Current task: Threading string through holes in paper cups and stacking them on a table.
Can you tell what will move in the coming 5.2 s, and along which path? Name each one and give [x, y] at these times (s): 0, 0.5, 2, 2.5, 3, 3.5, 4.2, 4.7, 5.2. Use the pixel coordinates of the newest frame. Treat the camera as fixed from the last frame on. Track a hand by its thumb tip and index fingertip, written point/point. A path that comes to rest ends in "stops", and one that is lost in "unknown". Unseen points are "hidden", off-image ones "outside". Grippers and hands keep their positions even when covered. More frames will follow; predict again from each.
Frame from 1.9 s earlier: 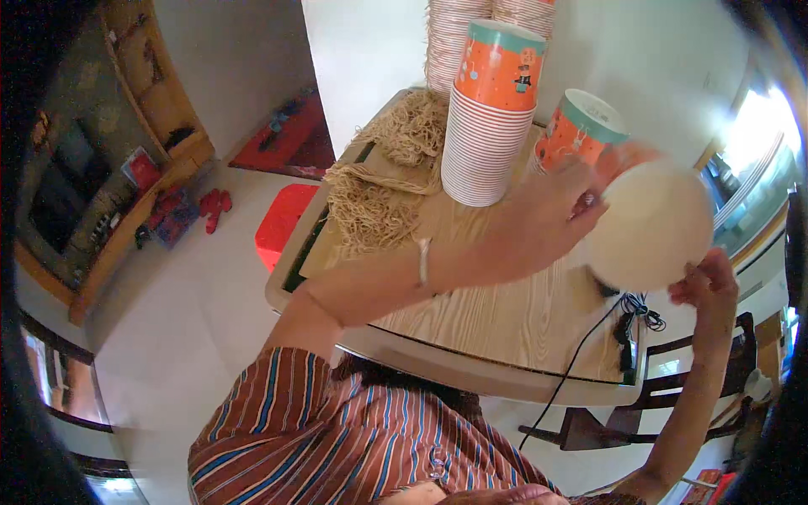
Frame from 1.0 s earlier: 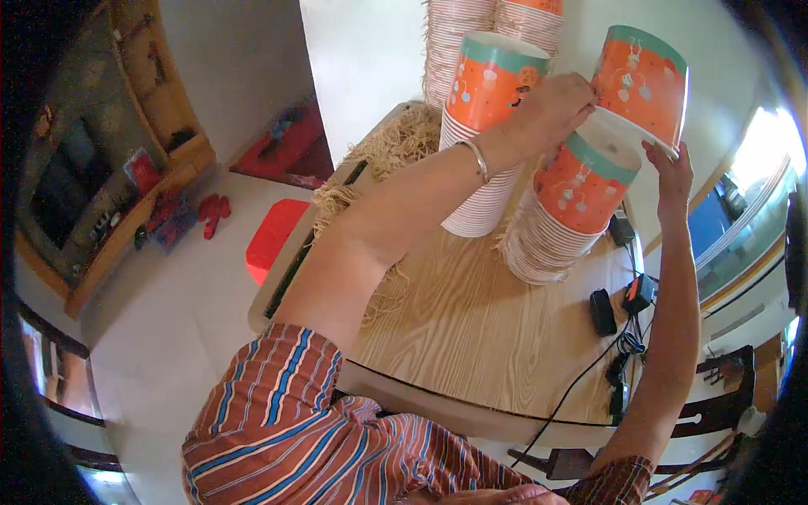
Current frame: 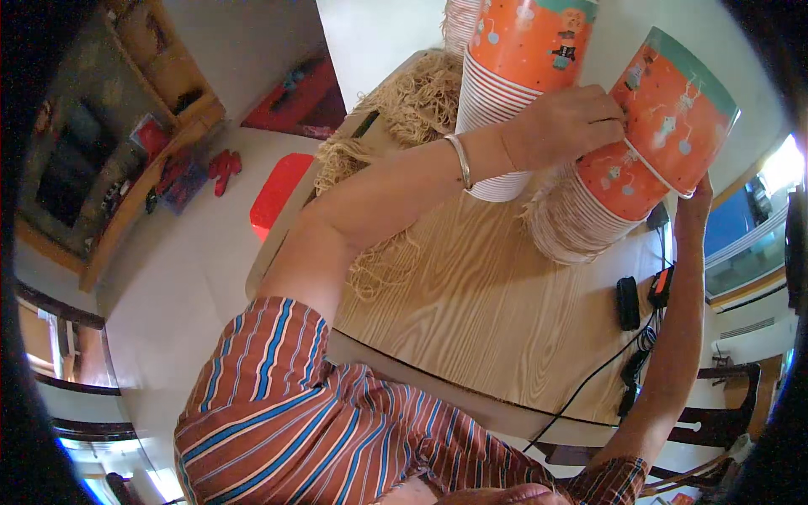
orange paper cup with green band: [672, 111] [656, 127] [649, 138] [648, 140] [640, 145] [631, 146] stops
left hand: [605, 142]/[617, 135] [586, 159]/[599, 154] [573, 166]/[584, 153] [570, 167]/[583, 159] [569, 175]/[576, 164] [556, 185]/[573, 171] [536, 36]/outside [556, 34]/outside [572, 24]/outside
right hand: [681, 163]/[685, 148] [674, 171]/[674, 155] [679, 191]/[681, 181] [673, 197]/[676, 183] [670, 193]/[668, 185] [653, 192]/[650, 179] [649, 227]/[647, 219] [560, 159]/[559, 124] [547, 142]/[548, 102]

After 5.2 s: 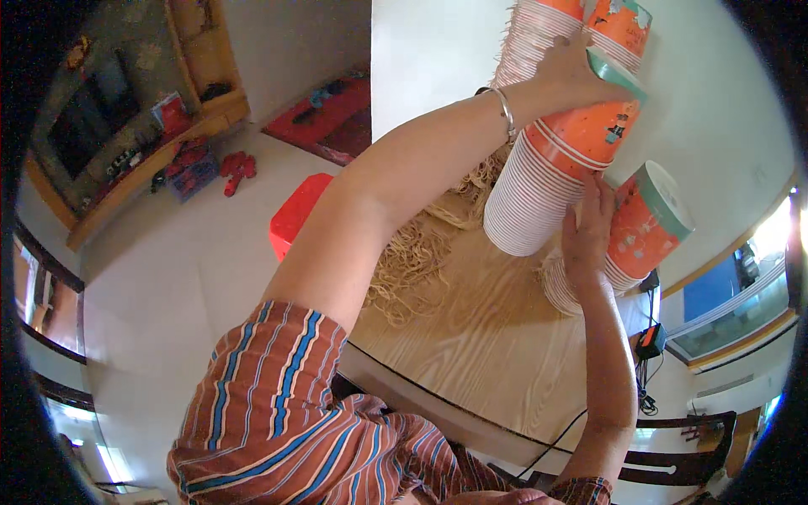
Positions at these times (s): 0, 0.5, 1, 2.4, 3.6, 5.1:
orange paper cup with green band: [593, 107] [595, 103] [601, 98] [523, 286] [540, 344] [511, 356]
piece of tan twine: hidden hidden hidden hidden [352, 287] [427, 242]
left hand: [624, 106]/[579, 38] [631, 97]/[582, 38] [634, 93]/[585, 35] [453, 218]/[480, 249] [349, 296]/[350, 285] [405, 248]/[406, 236]
right hand: [578, 209]/[588, 174] [584, 195]/[593, 165] [586, 183]/[590, 157] [584, 302]/[602, 265] [585, 357]/[600, 328] [487, 308]/[485, 284]

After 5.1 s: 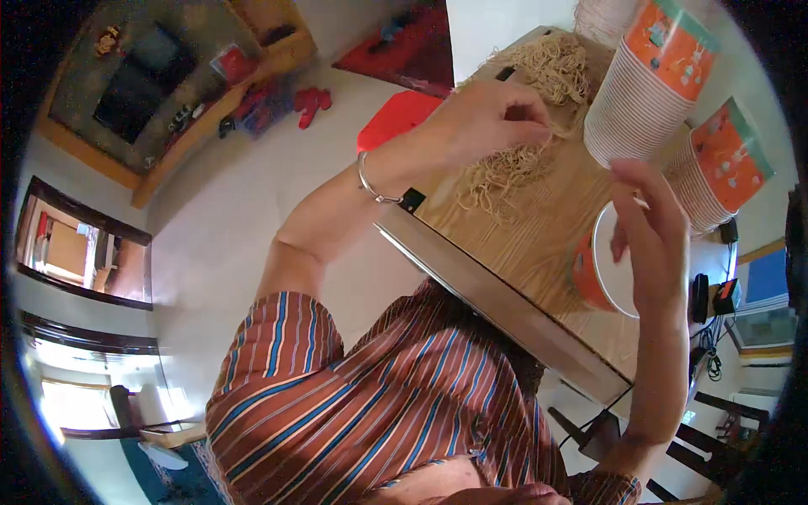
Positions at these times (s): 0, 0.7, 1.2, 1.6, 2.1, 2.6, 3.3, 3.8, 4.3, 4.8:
piece of tan twine: [555, 133] [631, 167] [674, 228] [714, 237] [634, 275] [630, 286] [633, 289] [618, 278] stops
left hand: [535, 136]/[534, 126] [624, 167]/[626, 158] [649, 202]/[650, 193] [667, 247]/[659, 243] [616, 275]/[618, 266] [686, 191]/[649, 234] [656, 222]/[652, 235] [638, 228]/[635, 217] [627, 232]/[626, 222] [619, 244]/[625, 237]
right hand: [620, 191]/[616, 170] [642, 177]/[641, 179] [727, 199]/[724, 192] unknown

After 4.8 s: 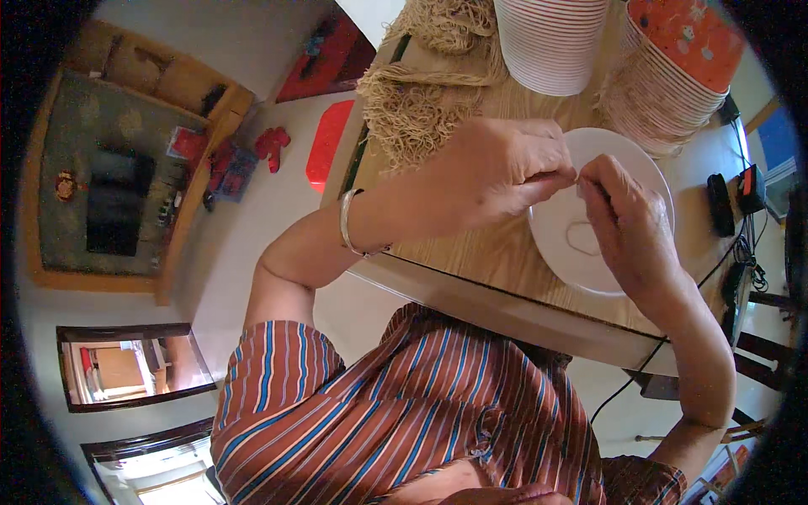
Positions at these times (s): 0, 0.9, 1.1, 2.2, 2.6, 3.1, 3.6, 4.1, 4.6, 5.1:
orange paper cup with green band: [597, 212] [597, 212] [597, 212] [613, 227] [613, 226] [616, 227] [615, 226] [618, 225] [607, 213] [603, 203]
piece of tan twine: [578, 227] [591, 235] [593, 243] [552, 225] [549, 221] [543, 220] [537, 219] [523, 198] [559, 177] [577, 157]
left hand: [562, 186]/[567, 174] [552, 213]/[585, 195] [527, 198]/[556, 177] [523, 230]/[529, 202] [522, 230]/[531, 205] [520, 230]/[528, 210] [520, 230]/[527, 213] [481, 174]/[483, 173] [560, 148]/[560, 146] [593, 150]/[590, 138]
right hand: [586, 187]/[593, 185] [596, 218]/[596, 226] [593, 224]/[593, 233] [564, 233]/[566, 238] [560, 228]/[562, 232] [558, 227]/[559, 231] [554, 222]/[551, 225] [561, 230]/[562, 226] [564, 205]/[566, 201] [570, 198]/[567, 174]

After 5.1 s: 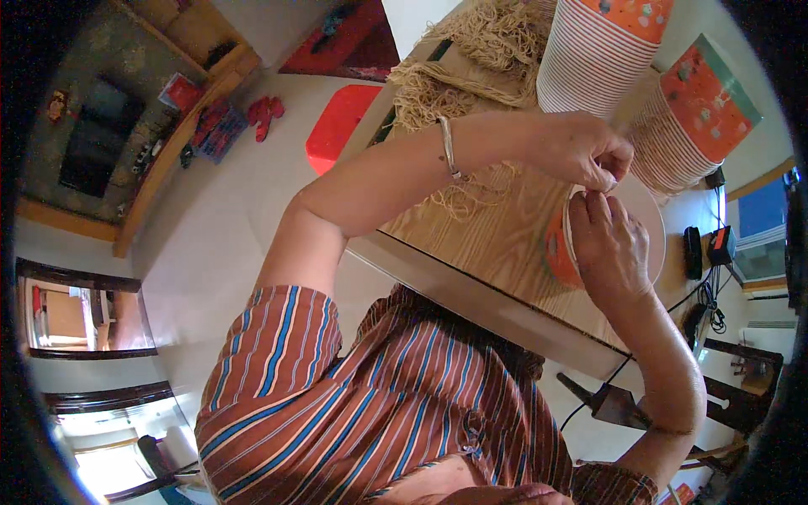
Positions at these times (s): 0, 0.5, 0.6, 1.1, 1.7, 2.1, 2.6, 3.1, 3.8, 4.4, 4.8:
piece of tan twine: [593, 192] [586, 208] [595, 224] [597, 228] [589, 241] [578, 231] [583, 219] [588, 217] [589, 217] [589, 224] [590, 224]
left hand: [609, 190]/[607, 180] [588, 201]/[597, 193] [582, 218]/[592, 213] [577, 236]/[586, 228] [576, 243]/[578, 234] [565, 225]/[568, 220] [578, 207]/[575, 202] [586, 213]/[584, 208] [584, 217]/[588, 220] [580, 217]/[582, 221] [579, 210]/[584, 218]
right hand: [579, 224]/[582, 204] [589, 198]/[594, 221] [595, 197]/[597, 223] [594, 197]/[592, 221] [590, 210]/[588, 236] [584, 218]/[582, 239] [589, 218]/[591, 220] [595, 217]/[596, 213] [591, 211]/[599, 214] [595, 219]/[595, 220] [600, 228]/[605, 215]

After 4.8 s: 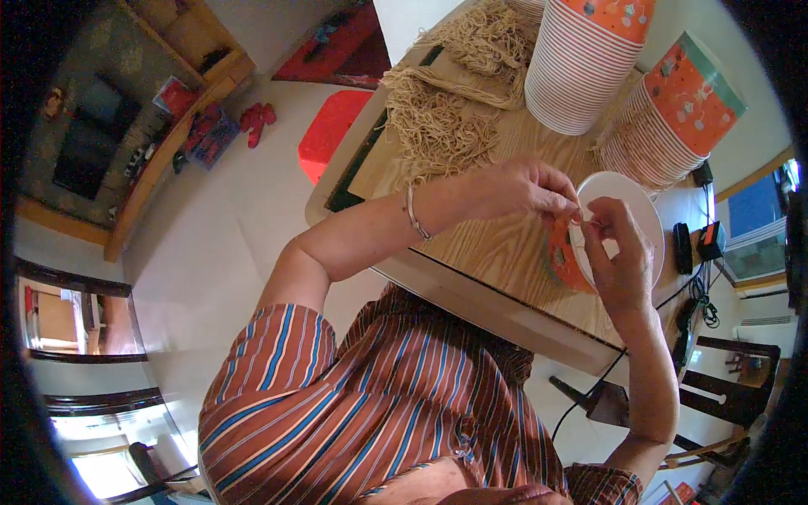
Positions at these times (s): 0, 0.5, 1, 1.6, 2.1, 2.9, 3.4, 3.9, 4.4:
left hand: [569, 208]/[573, 216] [575, 213]/[577, 220] [575, 226]/[578, 221] [561, 224]/[559, 216] [560, 229]/[562, 216] [564, 225]/[560, 218] [562, 232]/[559, 223] [575, 234]/[575, 226] [566, 237]/[571, 235]
right hand: [590, 224]/[594, 212] [590, 233]/[587, 223] [593, 217]/[594, 222] [593, 222]/[595, 227] [592, 219]/[592, 224] [591, 219]/[591, 224] [594, 218]/[594, 223] [596, 212]/[598, 199] [616, 210]/[626, 189]

